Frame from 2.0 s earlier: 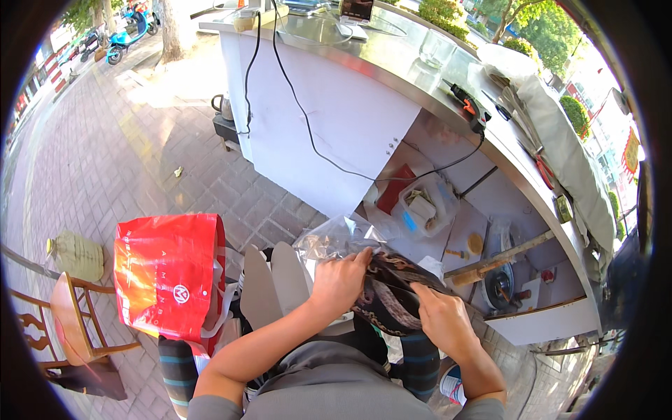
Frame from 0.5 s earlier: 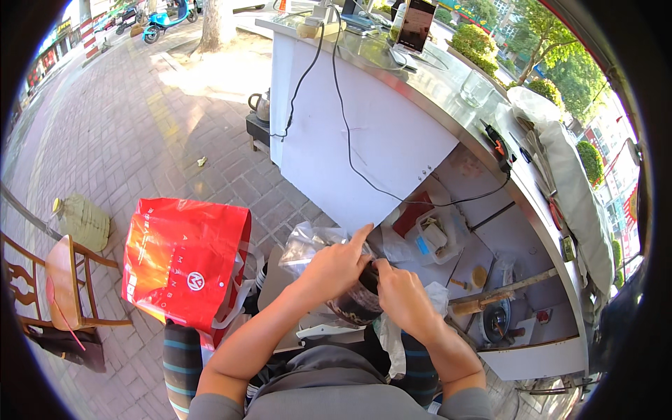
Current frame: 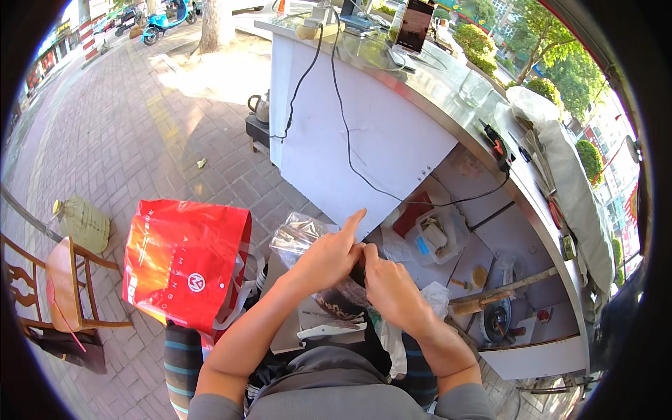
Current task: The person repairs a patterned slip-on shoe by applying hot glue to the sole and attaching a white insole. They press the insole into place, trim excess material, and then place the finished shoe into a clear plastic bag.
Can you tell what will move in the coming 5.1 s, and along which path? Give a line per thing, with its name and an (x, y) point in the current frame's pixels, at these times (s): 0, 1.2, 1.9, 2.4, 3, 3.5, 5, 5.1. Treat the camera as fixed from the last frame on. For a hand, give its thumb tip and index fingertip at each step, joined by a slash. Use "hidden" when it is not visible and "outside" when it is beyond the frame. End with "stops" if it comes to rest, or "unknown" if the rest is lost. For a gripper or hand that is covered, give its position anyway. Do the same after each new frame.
pair of dark patterned slip-on shoes: (338, 281) (312, 279) (314, 282) (318, 292) (328, 303) (323, 187) (310, 184) (305, 187)
clear plastic bag: (304, 241) (291, 242) (293, 247) (296, 255) (310, 265) (315, 196) (316, 166) (312, 171)
left hand: (357, 250)/(356, 215) (322, 268)/(336, 228) (315, 308)/(323, 283) (294, 308)/(291, 301) (297, 303)/(294, 297) (274, 173)/(270, 174) (256, 132)/(255, 131) (257, 129)/(254, 128)
right hand: (374, 275)/(373, 264) (341, 268)/(345, 255) (339, 286)/(342, 280) (347, 288)/(345, 278) (352, 283)/(351, 278) (359, 170)/(354, 175) (381, 139)/(386, 139) (385, 139)/(391, 140)

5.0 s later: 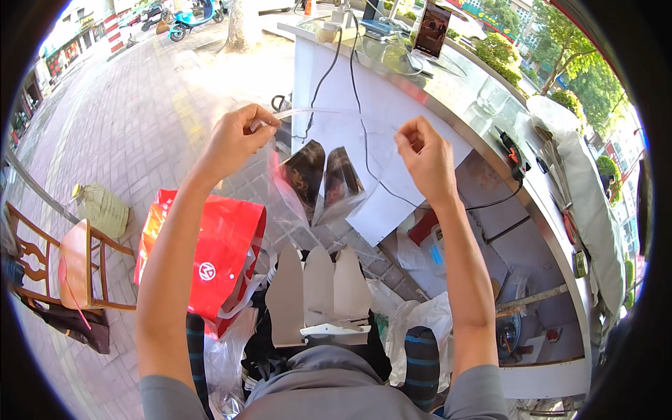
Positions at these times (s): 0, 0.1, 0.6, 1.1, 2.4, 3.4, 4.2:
pair of dark patterned slip-on shoes: (322, 183) (317, 185) (332, 199) (336, 255) (328, 246) (276, 276) (330, 260)
clear plastic bag: (329, 166) (325, 170) (340, 188) (337, 245) (335, 241) (282, 267) (335, 254)
left hand: (272, 130)/(272, 129) (273, 127)/(271, 126) (308, 153)/(306, 153) (333, 204)/(336, 204) (294, 194)/(299, 195) (318, 206)/(322, 210) (278, 229)/(310, 200)
right hand: (395, 142)/(400, 142) (398, 143)/(404, 143) (411, 171)/(413, 156) (343, 183)/(349, 190) (486, 235)/(483, 242) (322, 237)/(302, 203) (399, 259)/(395, 246)

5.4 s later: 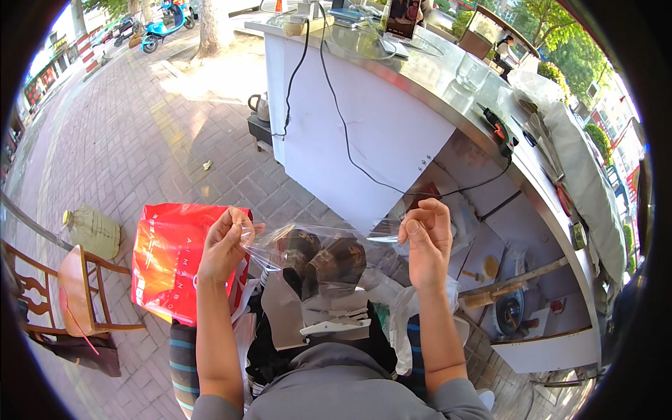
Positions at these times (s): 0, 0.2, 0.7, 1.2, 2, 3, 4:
pair of dark patterned slip-on shoes: (321, 262) (318, 261) (328, 281) (336, 294) (334, 299) (341, 305) (346, 310)
clear plastic bag: (323, 254) (324, 255) (334, 281) (341, 293) (344, 300) (350, 309) (346, 309)
left hand: (239, 222)/(238, 225) (232, 222)/(230, 225) (261, 288)/(246, 243) (270, 293)/(248, 233) (291, 324)/(283, 258) (291, 321)/(285, 305) (283, 308)/(271, 305)
right hand: (411, 222)/(419, 202) (412, 231)/(426, 215) (419, 293)/(420, 280) (433, 315)/(447, 302) (426, 328)/(440, 314) (423, 327)/(432, 315) (429, 306)/(433, 305)

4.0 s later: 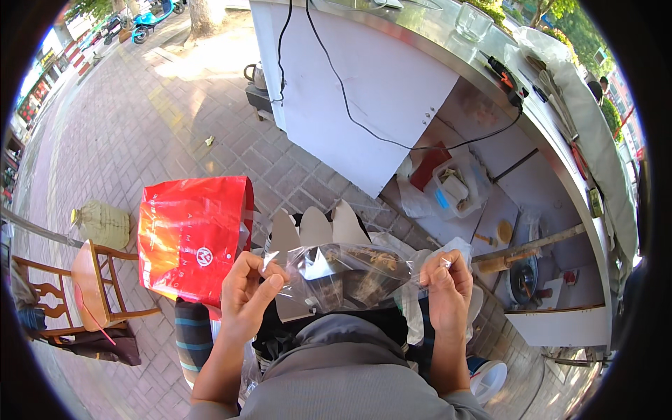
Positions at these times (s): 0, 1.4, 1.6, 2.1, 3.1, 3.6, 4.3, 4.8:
pair of dark patterned slip-on shoes: (346, 276) (342, 280) (341, 281) (346, 273) (346, 275) (348, 280) (349, 269) (320, 274)
clear plastic bag: (346, 275) (342, 278) (341, 279) (348, 272) (348, 275) (353, 279) (349, 254) (320, 258)
left hand: (280, 276)/(268, 274) (283, 257)/(288, 250) (285, 254)/(289, 248) (282, 256)/(285, 246) (276, 258)/(275, 249) (273, 253)/(273, 239) (358, 274)/(362, 279) (330, 250)/(330, 254)
right hand: (438, 271)/(443, 270) (389, 260)/(397, 249) (385, 265)/(388, 254) (420, 285)/(441, 247) (425, 275)/(455, 248) (423, 282)/(458, 244) (383, 231)/(405, 185) (346, 220)/(360, 163)

